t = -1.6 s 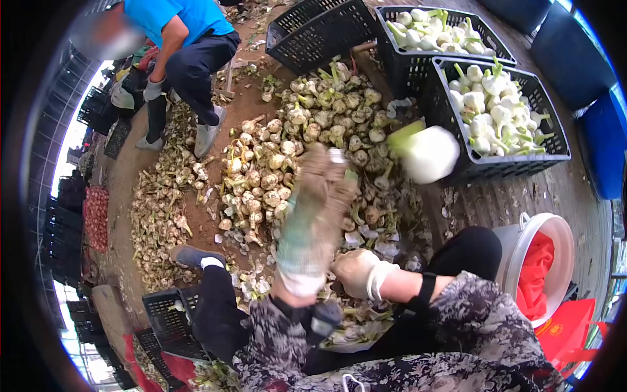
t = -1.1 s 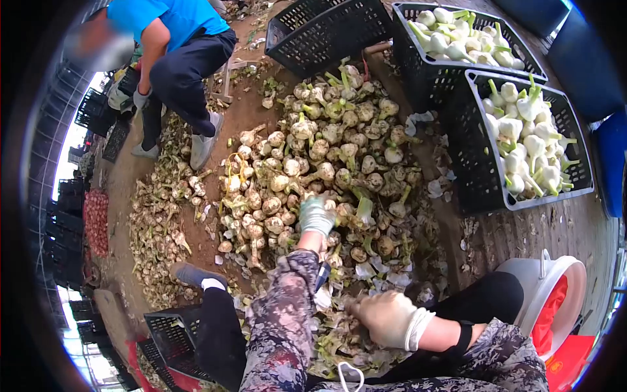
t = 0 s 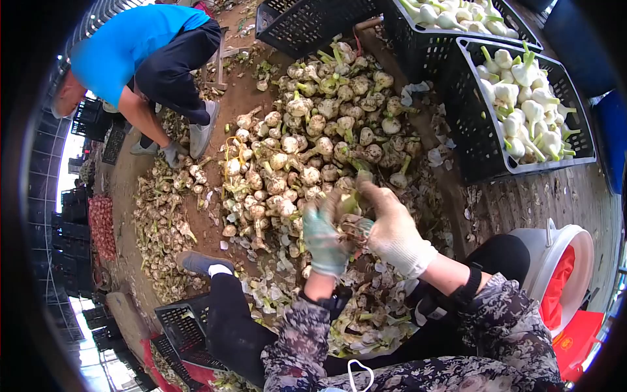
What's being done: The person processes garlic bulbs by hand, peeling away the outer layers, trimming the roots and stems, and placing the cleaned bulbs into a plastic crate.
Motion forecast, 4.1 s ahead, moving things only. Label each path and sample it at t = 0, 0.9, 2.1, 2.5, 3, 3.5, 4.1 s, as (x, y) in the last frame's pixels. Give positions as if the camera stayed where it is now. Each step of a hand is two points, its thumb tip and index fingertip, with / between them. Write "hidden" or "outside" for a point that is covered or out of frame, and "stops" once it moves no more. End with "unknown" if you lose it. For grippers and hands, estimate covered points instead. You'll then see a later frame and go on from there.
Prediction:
garlic bulb with short stem: (342, 209) (314, 265) (311, 274) (305, 284) (285, 299) (313, 311) (322, 306)
small red-handled knife: (357, 238) (348, 280) (383, 279) (363, 311) (357, 305) (352, 301) (357, 281)
left hand: (357, 215)/(335, 194) (340, 282)/(293, 251) (291, 289)/(316, 252) (311, 295)/(299, 254) (240, 288)/(291, 264) (312, 323)/(292, 249) (323, 306)/(302, 251)
right hand: (358, 216)/(365, 189) (325, 263)/(331, 249) (361, 281)/(343, 280) (334, 303)/(334, 303) (366, 298)/(346, 295) (327, 298)/(327, 281) (343, 266)/(345, 257)

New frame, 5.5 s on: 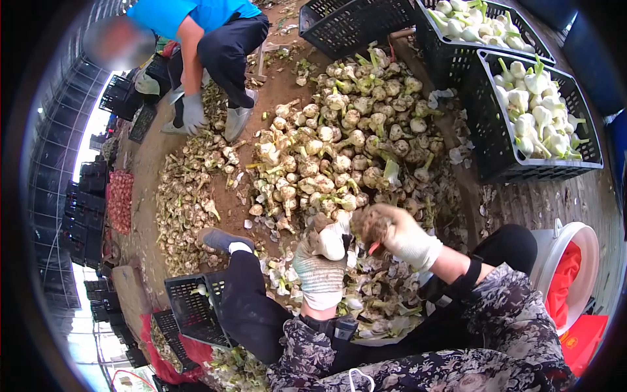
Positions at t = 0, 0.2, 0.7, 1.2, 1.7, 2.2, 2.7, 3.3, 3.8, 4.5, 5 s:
garlic bulb with short stem: (332, 242) (342, 244) (335, 246) (471, 140) hidden hidden hidden hidden hidden hidden hidden
large garlic bulb with long stem: hidden hidden hidden hidden hidden (373, 217) (378, 249) (375, 242) (343, 238) (345, 236) (340, 235)
small red-handled knife: (374, 245) (369, 250) (369, 258) hidden hidden hidden (389, 224) (389, 219) (376, 240) (383, 243) (383, 245)
left hand: (310, 232)/(322, 220) (320, 229)/(340, 219) (327, 225)/(328, 209) (443, 135)/(451, 127) (381, 194)/(381, 169) (338, 179)/(380, 187) (338, 220)/(382, 220) (349, 240)/(377, 224) (369, 250)/(317, 224) (374, 254)/(322, 217) (309, 229)/(338, 217)
right hand: (362, 224)/(360, 220) (353, 242)/(353, 226) (355, 229)/(356, 210) (389, 276)/(389, 274) (393, 279)/(392, 275) (409, 207)/(401, 184) (372, 201)/(369, 195) (374, 197)/(368, 186) (360, 222)/(358, 206) (359, 222)/(354, 209) (364, 226)/(355, 215)

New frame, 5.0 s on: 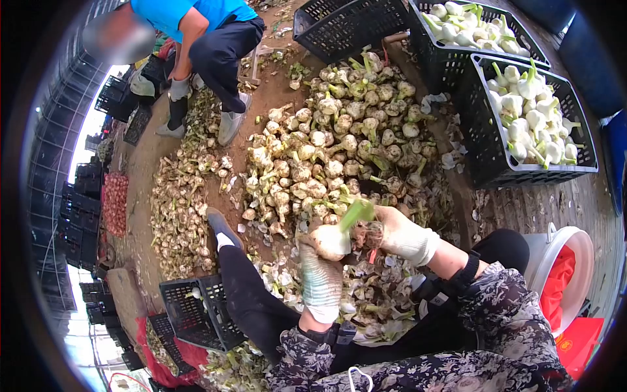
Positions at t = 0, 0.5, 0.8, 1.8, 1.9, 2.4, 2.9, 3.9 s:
large garlic bulb with long stem: (330, 242) (336, 242) (326, 258) (335, 262) (336, 266) (334, 254) (332, 260) (329, 263)
small red-handled knife: (372, 253) (377, 253) (375, 256) (370, 262) (368, 260) (369, 258) (370, 254) (362, 278)
left hand: (299, 237)/(329, 224) (322, 244)/(340, 224) (315, 272)/(328, 233) (323, 272)/(325, 242) (323, 271)/(329, 242) (319, 255)/(320, 238) (307, 246)/(324, 239) (298, 243)/(308, 232)
right hand: (353, 234)/(345, 223) (359, 223)/(355, 227) (379, 237)/(363, 232) (351, 250)/(352, 233) (348, 244)/(351, 238) (347, 243)/(346, 234) (351, 228)/(351, 227) (344, 250)/(336, 243)

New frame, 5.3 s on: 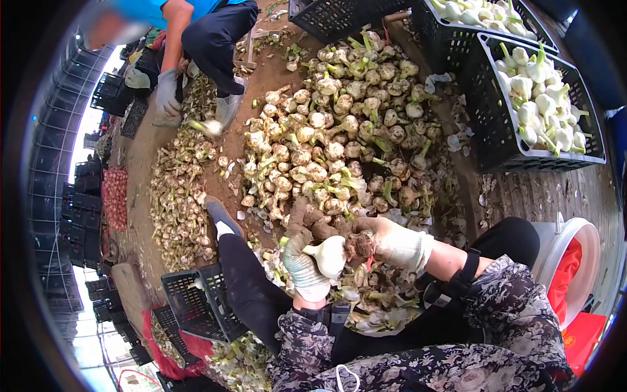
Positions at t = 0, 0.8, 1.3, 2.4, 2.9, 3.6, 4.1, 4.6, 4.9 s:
large garlic bulb with long stem: (330, 256) (335, 265) (369, 276) (453, 80) hidden hidden hidden hidden hidden
small garlic bulb with green stem: hidden hidden hidden hidden hidden (316, 261) (335, 261) (337, 261) (339, 250)
small red-handled knife: (369, 261) (365, 275) hidden hidden hidden (355, 268) (360, 275) (369, 270) (375, 266)
left hand: (305, 236)/(302, 202) (325, 232)/(339, 222) (346, 240)/(360, 234) (292, 231)/(307, 217) (296, 255)/(307, 248) (312, 268)/(325, 246) (346, 276)/(320, 248) (320, 262)/(335, 248) (322, 252)/(337, 232)
right hand: (346, 241)/(341, 243) (345, 254)/(339, 243) (348, 238)/(353, 231) (465, 73)/(454, 72) (383, 166)/(373, 149) (330, 239)/(325, 220) (343, 252)/(344, 238) (351, 260)/(353, 248) (357, 244)/(359, 232)

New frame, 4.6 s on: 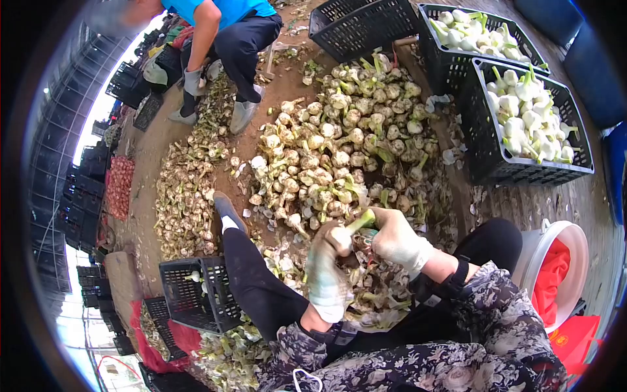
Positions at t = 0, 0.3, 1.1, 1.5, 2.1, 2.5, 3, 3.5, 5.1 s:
small garlic bulb with green stem: (340, 238) (342, 230) (331, 244) (337, 248) (342, 245) (326, 250) (329, 246) (318, 244) hidden
small red-handled knife: (367, 249) (372, 248) (366, 254) (364, 257) (359, 260) (355, 262) (350, 265) hidden hidden
left hand: (325, 236)/(338, 228) (328, 226)/(341, 216) (325, 254)/(325, 227) (344, 260)/(332, 232) (341, 256)/(333, 228) (318, 233)/(324, 223) (313, 230)/(312, 215) (305, 228)/(306, 209) (310, 222)/(344, 214)
right hand: (352, 237)/(354, 229) (357, 226)/(360, 218) (368, 242)/(354, 231) (346, 235)/(341, 226) (363, 235)/(361, 225) (367, 219)/(362, 218) (335, 244)/(332, 230) (366, 237)/(361, 225) (339, 222)/(336, 195)

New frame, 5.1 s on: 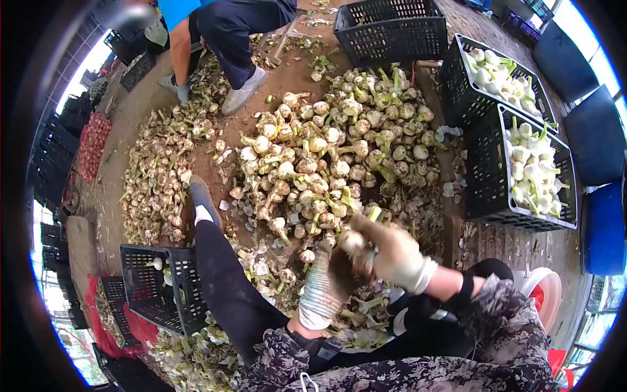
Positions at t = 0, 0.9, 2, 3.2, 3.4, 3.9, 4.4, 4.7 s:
small garlic bulb with green stem: (352, 241) (350, 260) (344, 264) (340, 275) (339, 278) (326, 273) (323, 272) (350, 273)
left hand: (323, 243)/(359, 239) (366, 273)/(341, 242) (344, 273)/(339, 243) (340, 276)/(344, 261) (328, 265)/(333, 253) (314, 261)/(325, 239) (316, 261)/(332, 235) (338, 261)/(348, 244)
right hand: (356, 250)/(356, 219) (363, 256)/(361, 246) (382, 239)/(375, 238) (365, 272)/(363, 263) (366, 250)/(360, 244) (376, 270)/(375, 253) (370, 311)/(362, 307) (348, 284)/(343, 250)

